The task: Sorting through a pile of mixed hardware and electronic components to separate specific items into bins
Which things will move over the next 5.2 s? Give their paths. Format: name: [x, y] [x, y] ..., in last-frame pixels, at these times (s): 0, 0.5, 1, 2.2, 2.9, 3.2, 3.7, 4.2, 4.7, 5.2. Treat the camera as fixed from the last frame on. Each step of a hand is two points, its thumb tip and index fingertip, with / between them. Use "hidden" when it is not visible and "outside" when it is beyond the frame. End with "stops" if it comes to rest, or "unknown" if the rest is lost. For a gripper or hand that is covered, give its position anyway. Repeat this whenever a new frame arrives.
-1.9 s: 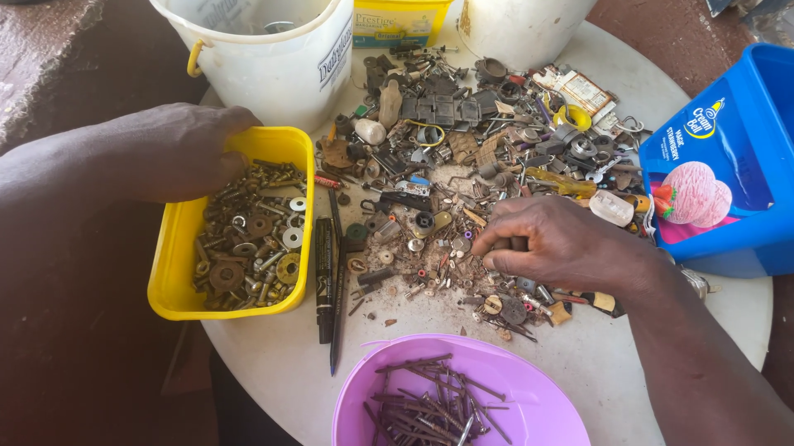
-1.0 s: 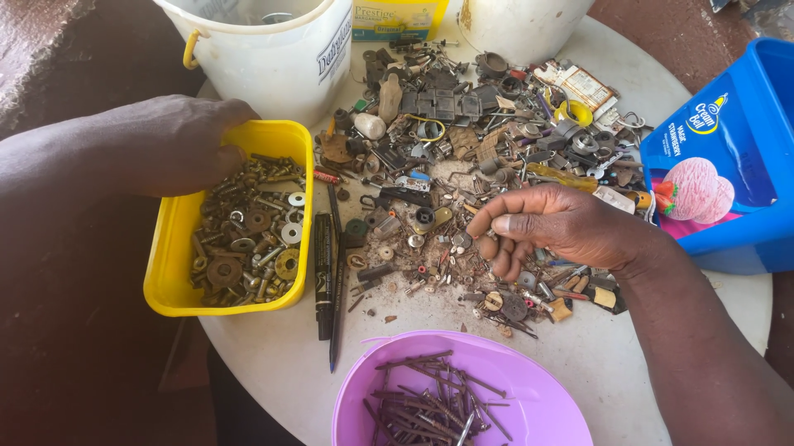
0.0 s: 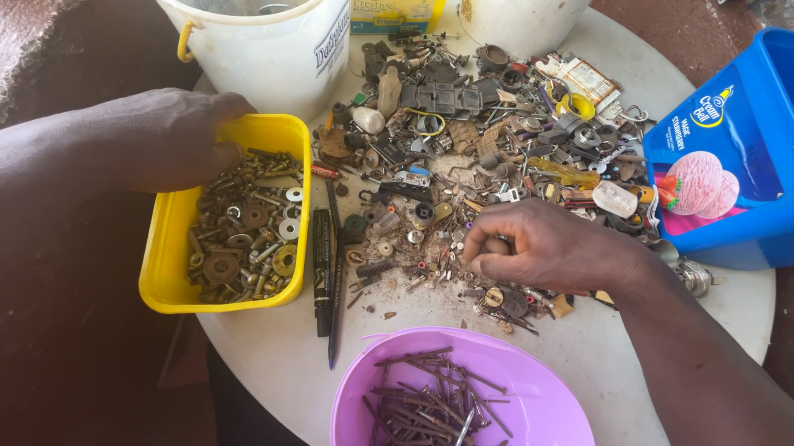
right hand: [483, 263]/[473, 266] [477, 247]/[459, 253] [484, 275]/[481, 277] [487, 255]/[455, 264] [482, 261]/[459, 272] [456, 279]/[439, 276] [471, 267]/[450, 267] [466, 278]/[440, 285] [455, 288]/[425, 291] [450, 275]/[424, 274]

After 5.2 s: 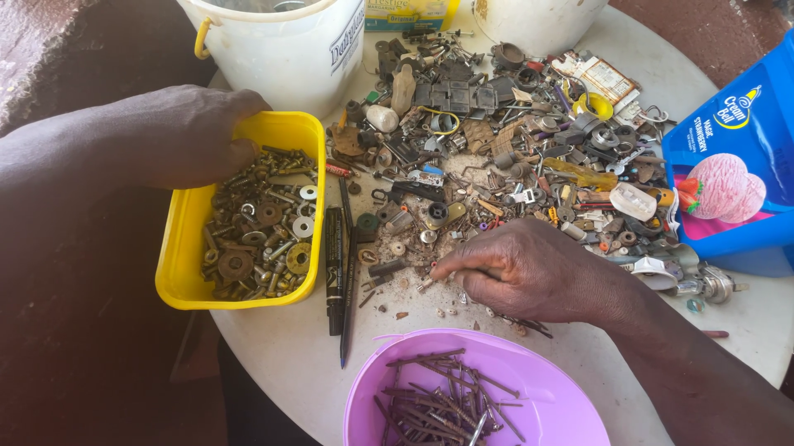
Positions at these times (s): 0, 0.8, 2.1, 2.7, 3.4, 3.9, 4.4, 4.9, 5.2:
dark round disc: [527, 305] [527, 305] [527, 305] [527, 305] [527, 305] [529, 304] [526, 275] stops
left hand: [246, 148]/[258, 124] [243, 147]/[258, 122] [246, 147]/[256, 125] [243, 149]/[252, 130] [250, 144]/[266, 119] stops
right hand: [460, 277]/[434, 275] [469, 293]/[441, 304] [478, 275]/[455, 277] [475, 276]/[456, 274] [538, 212]/[522, 202] [533, 329]/[515, 290] [528, 254]/[528, 256] [512, 249]/[497, 242] [528, 263]/[512, 262]

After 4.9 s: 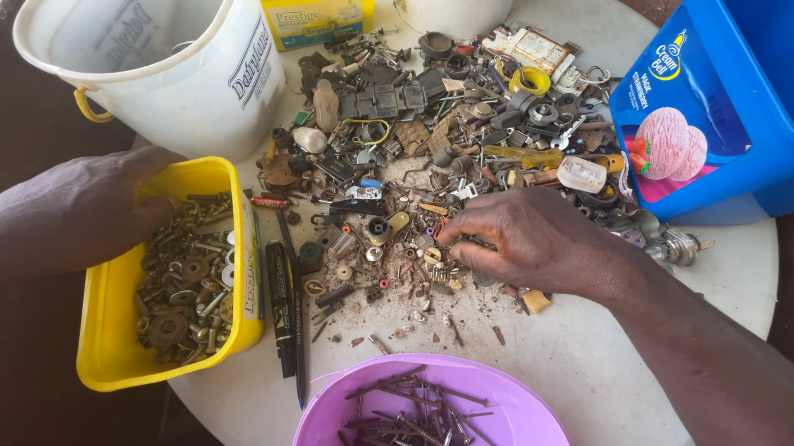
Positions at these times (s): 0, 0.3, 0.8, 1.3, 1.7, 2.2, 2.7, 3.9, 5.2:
yellow tub of screws and washers: [174, 274] [172, 275] [172, 271] [171, 270] [171, 270] [171, 271] [169, 270] [186, 267] [190, 266]
slim dark pen: [299, 334] [299, 334] [299, 334] [299, 334] [299, 334] [299, 334] [299, 334] [299, 334] [284, 354]
small ribbed brass part: [440, 276] [440, 276] [440, 276] [440, 276] [440, 276] [438, 276] [438, 301] stops
left hand: [175, 204]/[189, 164] [172, 203]/[190, 161] [174, 203]/[189, 156] [171, 201]/[180, 167] [173, 202]/[181, 168] [172, 203]/[180, 166] [167, 201]/[182, 166] [151, 198]/[168, 184] [162, 200]/[180, 166]
right hand: [456, 252]/[443, 246] [474, 264]/[460, 265] [468, 239]/[469, 244] [480, 223]/[484, 235] [497, 214]/[496, 227] [451, 275]/[439, 271] [470, 261]/[461, 264] [167, 179]/[156, 170] [286, 279]/[295, 279]

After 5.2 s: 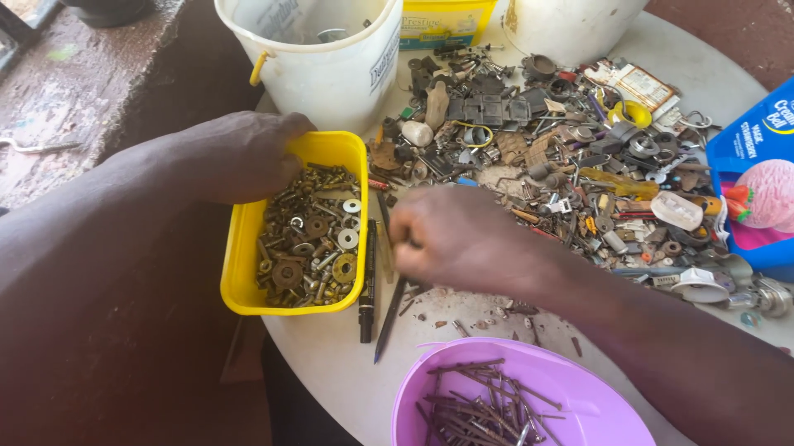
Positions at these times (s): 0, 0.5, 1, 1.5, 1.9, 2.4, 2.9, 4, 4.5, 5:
slim dark pen: [391, 315] [400, 300] [400, 300] [395, 299] [379, 280] [396, 281] stops
thin flat metal strip: hidden hidden hidden hidden hidden hidden hidden hidden [554, 330] [535, 327]
left hand: [293, 161]/[306, 136] [288, 162]/[310, 135] [291, 159]/[305, 139] [295, 160]/[307, 135] [292, 159]/[305, 133] [288, 162]/[303, 142] [383, 166]/[362, 148] [372, 366]/[370, 372] [374, 373]/[349, 385] [395, 365]/[368, 370]
right hand: [398, 250]/[399, 252] [494, 202]/[479, 203] [411, 252]/[415, 228] [390, 248]/[402, 219] [408, 226]/[407, 237] [490, 210]/[489, 210] [567, 254]/[566, 254] [591, 309]/[587, 305] [582, 347]/[568, 336] [545, 343]/[551, 346]

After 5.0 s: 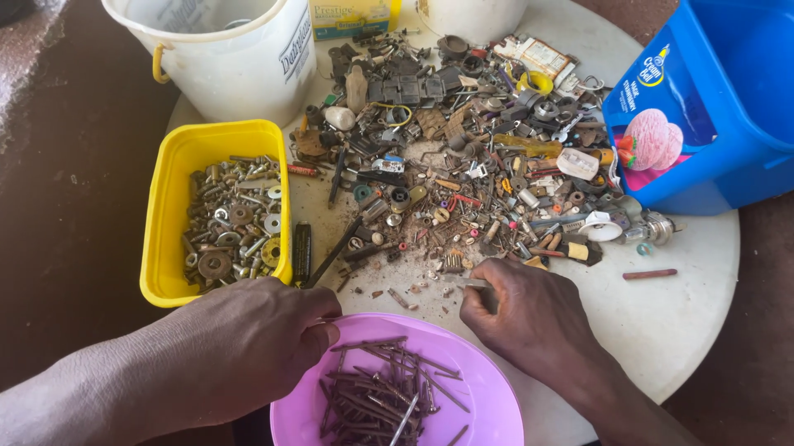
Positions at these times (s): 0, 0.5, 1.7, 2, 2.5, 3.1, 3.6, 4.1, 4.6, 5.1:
thin flat metal strip: [466, 282] hidden hidden [473, 240] [458, 252] [480, 235] [486, 245] [450, 240] [413, 259] hidden
dark round disc: hidden hidden [389, 255] [389, 255] [389, 255] [389, 255] [389, 255] [389, 255] [391, 274] [391, 295]
small ribbed brass part: [453, 263] [453, 263] [453, 263] [453, 263] [450, 270] [449, 297] stops
left hand: [332, 331]/[306, 341] [334, 327]/[316, 337] [326, 330]/[314, 345] [327, 331]/[312, 344] [323, 336]/[311, 345] [342, 400]/[334, 414] [337, 401]/[326, 417] [330, 330]/[318, 344] [325, 332]/[311, 349] [319, 341]/[316, 346]
right hand: [475, 295]/[482, 298] [510, 281]/[498, 265] [478, 211]/[472, 218] [483, 257]/[471, 249] [485, 259]/[460, 249] [511, 235]/[496, 230] [511, 245]/[498, 237] [473, 240]/[462, 235] [446, 243]/[435, 248] [440, 253]/[430, 260]

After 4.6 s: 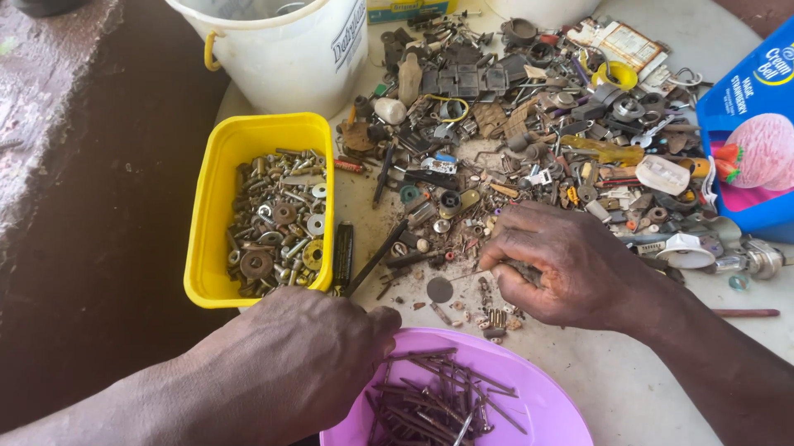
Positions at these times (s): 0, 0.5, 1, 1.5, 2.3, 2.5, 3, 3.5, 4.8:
thin flat metal strip: [464, 275] hidden hidden hidden hidden hidden [437, 271] hidden hidden
dark round disc: [439, 290] [443, 325] stops
left hand: [366, 348]/[349, 366] [358, 356]/[354, 360] [352, 357]/[333, 374] [353, 354]/[337, 370] [352, 358]/[337, 376] [354, 358]/[340, 375] [353, 360]/[343, 373] [391, 299]/[355, 319] [339, 211]/[348, 204]
right hand: [503, 261]/[490, 265] [496, 271]/[484, 278] [447, 259]/[434, 255] [455, 271]/[445, 273] [482, 265]/[470, 266] [489, 270]/[480, 267] [477, 265]/[459, 264] [500, 246]/[482, 243] [474, 254]/[463, 249]

